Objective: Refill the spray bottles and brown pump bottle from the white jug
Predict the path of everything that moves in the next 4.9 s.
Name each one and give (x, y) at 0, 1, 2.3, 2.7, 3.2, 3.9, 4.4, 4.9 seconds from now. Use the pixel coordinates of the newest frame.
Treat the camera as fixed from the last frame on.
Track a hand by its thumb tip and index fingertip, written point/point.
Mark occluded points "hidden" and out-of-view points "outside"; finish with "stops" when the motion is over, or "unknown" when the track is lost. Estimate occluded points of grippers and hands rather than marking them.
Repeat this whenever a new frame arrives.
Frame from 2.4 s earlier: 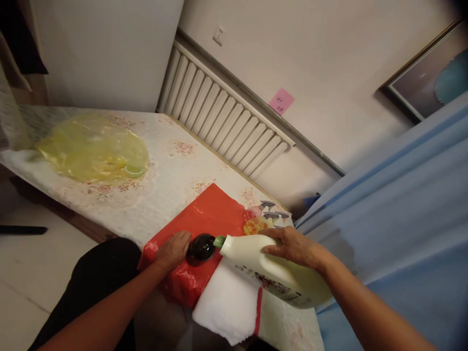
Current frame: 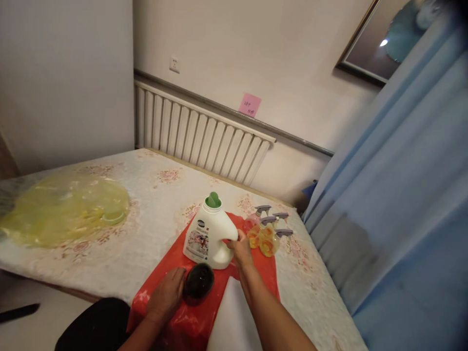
black pump head with white tube: hidden (256, 278) (248, 273) (226, 264) (201, 268) (210, 267) stops
right hand: (230, 242)/(228, 235) (262, 276)/(260, 265) (253, 279)/(246, 275) (228, 266)/(225, 273) (200, 274)/(201, 273) (224, 276)/(218, 256) (206, 280)/(200, 267) (203, 278)/(206, 272)

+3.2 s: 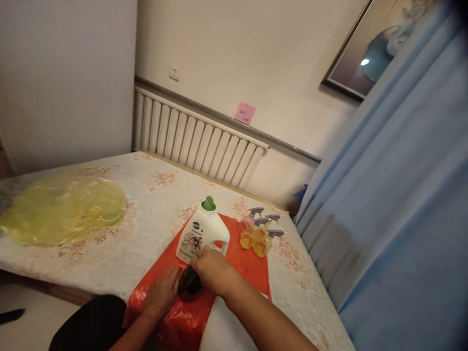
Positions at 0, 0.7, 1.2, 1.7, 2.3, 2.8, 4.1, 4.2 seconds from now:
left hand: (181, 272)/(182, 277) (179, 274)/(185, 268) (199, 281)/(201, 259) (199, 281)/(199, 259) (200, 281)/(201, 259) (199, 279)/(199, 262) (198, 277)/(197, 257) (198, 277)/(198, 257)
right hand: (197, 269)/(197, 269) (218, 271)/(213, 254) (202, 275)/(196, 263) (199, 274)/(202, 268) (202, 273)/(196, 264) (198, 272)/(200, 264) stops

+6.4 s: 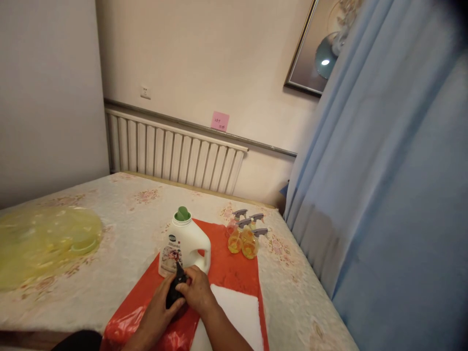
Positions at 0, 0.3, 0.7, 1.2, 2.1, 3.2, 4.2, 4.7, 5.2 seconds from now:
brown pump bottle: (175, 292) (176, 293) (175, 293) (177, 293) (177, 291) (179, 296) (247, 257) (245, 259) (246, 260)
black pump head with white tube: (180, 273) (180, 273) (181, 272) (182, 274) (184, 277) (191, 273) (256, 241) (253, 244) (252, 243)
left hand: (181, 295)/(178, 274) (182, 294)/(180, 274) (181, 294)/(180, 274) (181, 294)/(179, 273) (179, 294)/(179, 274) (151, 324)/(158, 307) (151, 324)/(155, 301) unknown
right hand: (180, 287)/(175, 277) (179, 286)/(177, 276) (175, 287)/(181, 274) (180, 289)/(179, 282) (176, 288)/(180, 279) (173, 309)/(189, 270) (245, 256)/(254, 242) (244, 261)/(254, 246) unknown

